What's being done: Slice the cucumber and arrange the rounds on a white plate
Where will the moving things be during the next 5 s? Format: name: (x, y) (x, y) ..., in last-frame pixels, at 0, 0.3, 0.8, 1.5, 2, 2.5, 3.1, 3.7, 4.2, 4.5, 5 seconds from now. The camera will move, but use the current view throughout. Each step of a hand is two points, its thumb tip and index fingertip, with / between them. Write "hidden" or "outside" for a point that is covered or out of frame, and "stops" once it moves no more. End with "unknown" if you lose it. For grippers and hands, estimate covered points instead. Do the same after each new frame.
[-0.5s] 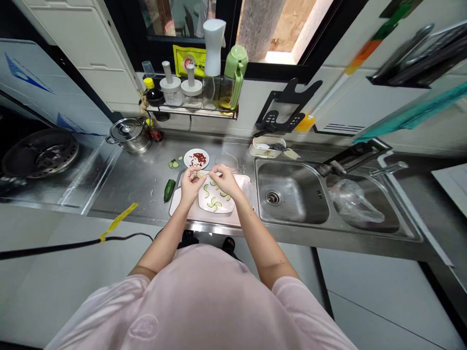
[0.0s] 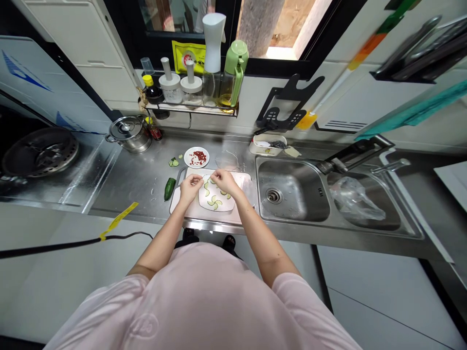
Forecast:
small red chili piece: (205, 178) (204, 183) (204, 186) stops
left hand: (203, 181)/(201, 179) (203, 188)/(203, 185) (202, 189)/(203, 187) (202, 189)/(203, 187) (203, 192)/(207, 190) (205, 193)/(208, 192) (205, 193)/(209, 192) (205, 193)/(207, 192) (205, 193)/(208, 192) (205, 193)/(207, 192) (200, 189)/(204, 186)
right hand: (212, 177)/(212, 179) (212, 184)/(212, 186) (211, 185)/(211, 187) (210, 186)/(211, 185) (212, 186)/(212, 185) (212, 187)/(213, 186) (210, 189)/(213, 187) stops

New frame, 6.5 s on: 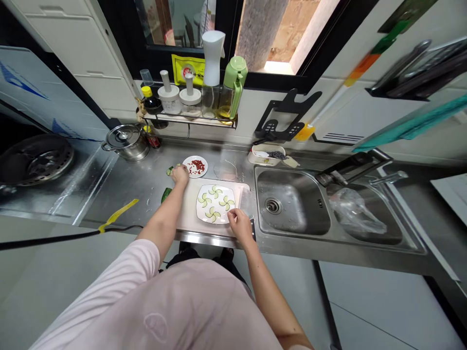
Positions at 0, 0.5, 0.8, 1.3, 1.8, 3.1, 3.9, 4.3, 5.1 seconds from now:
small red chili piece: hidden hidden hidden (191, 167) (214, 184) (217, 183) (215, 190) stops
left hand: (185, 169)/(186, 168) (190, 167)/(188, 167) (189, 165)/(188, 166) (193, 165)/(191, 165) (215, 187)/(215, 183) (216, 188)/(218, 180) (213, 190)/(212, 187) stops
right hand: (230, 213)/(229, 215) (232, 212)/(231, 214) (234, 210)/(232, 212) (230, 202)/(228, 204) (224, 188)/(222, 189) (219, 186)/(218, 187) (218, 191)/(217, 192) stops

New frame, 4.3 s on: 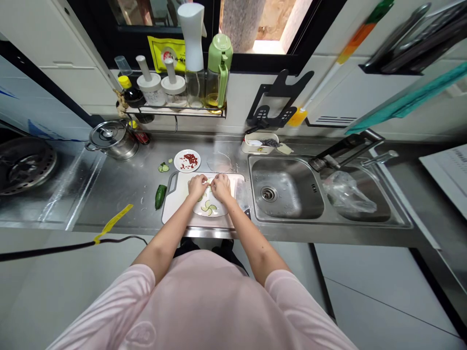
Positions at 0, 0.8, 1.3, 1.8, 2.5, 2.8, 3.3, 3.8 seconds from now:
left hand: (208, 184)/(207, 181) (208, 184)/(207, 181) (207, 182)/(206, 180) (205, 181)/(204, 178) (186, 165)/(187, 163) (188, 162)/(191, 158) (188, 161)/(192, 159) (192, 162)/(192, 161)
right hand: (213, 184)/(212, 185) (213, 184)/(213, 184) (214, 183)/(214, 184) (210, 187)/(209, 187) (221, 204)/(220, 203) (223, 203)/(222, 203) stops

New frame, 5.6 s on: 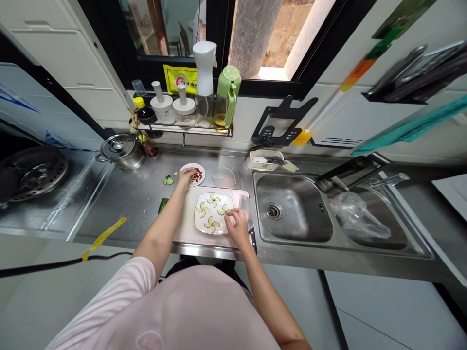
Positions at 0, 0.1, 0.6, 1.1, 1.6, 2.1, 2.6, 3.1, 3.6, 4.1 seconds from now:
small red chili piece: (196, 172) (195, 172) (207, 178) (218, 189) (220, 191) (216, 193) (218, 209) (224, 211) stops
left hand: (197, 171)/(196, 170) (196, 171)/(195, 169) (209, 182)/(207, 176) (218, 193)/(218, 182) (220, 196)/(221, 186) (215, 197)/(216, 188) (215, 210)/(220, 207) (217, 214)/(224, 211) stops
right hand: (228, 216)/(226, 217) (227, 215)/(225, 216) (226, 191)/(224, 192) (221, 191)/(220, 191) (223, 194)/(222, 195) (226, 198)/(225, 200) (229, 209)/(229, 210) stops

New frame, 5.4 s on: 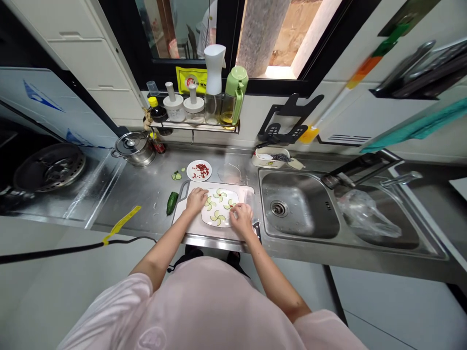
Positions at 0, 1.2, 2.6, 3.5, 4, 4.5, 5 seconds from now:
small red chili piece: hidden hidden (206, 171) (219, 186) (219, 192) (218, 198) (213, 202)
left hand: (205, 195)/(208, 192) (195, 168)/(196, 168) (208, 170)/(204, 170) (219, 188)/(214, 181) (218, 196)/(214, 188) (218, 203)/(214, 194) (213, 206)/(211, 200)
right hand: (232, 212)/(231, 212) (234, 207)/(232, 207) (234, 199)/(233, 199) (224, 187)/(221, 187) (221, 196)/(219, 197) (221, 201)/(219, 203) (222, 205)/(220, 206)

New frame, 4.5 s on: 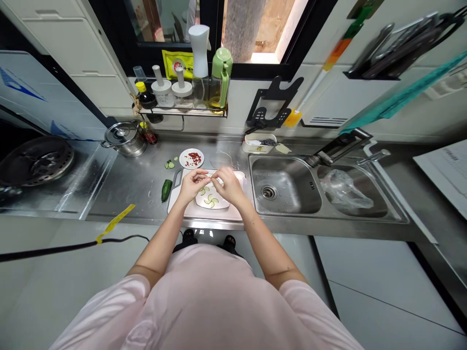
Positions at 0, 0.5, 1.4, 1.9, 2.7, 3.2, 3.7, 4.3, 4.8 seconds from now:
small red chili piece: (210, 176) (206, 183) (212, 198) stops
left hand: (211, 180)/(207, 174) (206, 187)/(204, 181) (210, 199)/(211, 196) (211, 199)/(211, 197) (210, 198)/(211, 196) (210, 200)/(211, 197) (210, 200)/(211, 197) (208, 197)/(209, 195) (191, 174)/(192, 172)
right hand: (213, 179)/(211, 181) (215, 185)/(213, 187) (214, 199)/(213, 201) (215, 199)/(214, 199) (215, 198)/(214, 200) (214, 199)/(214, 200) (214, 199)/(213, 200) (216, 197)/(216, 198) (225, 195)/(224, 196)

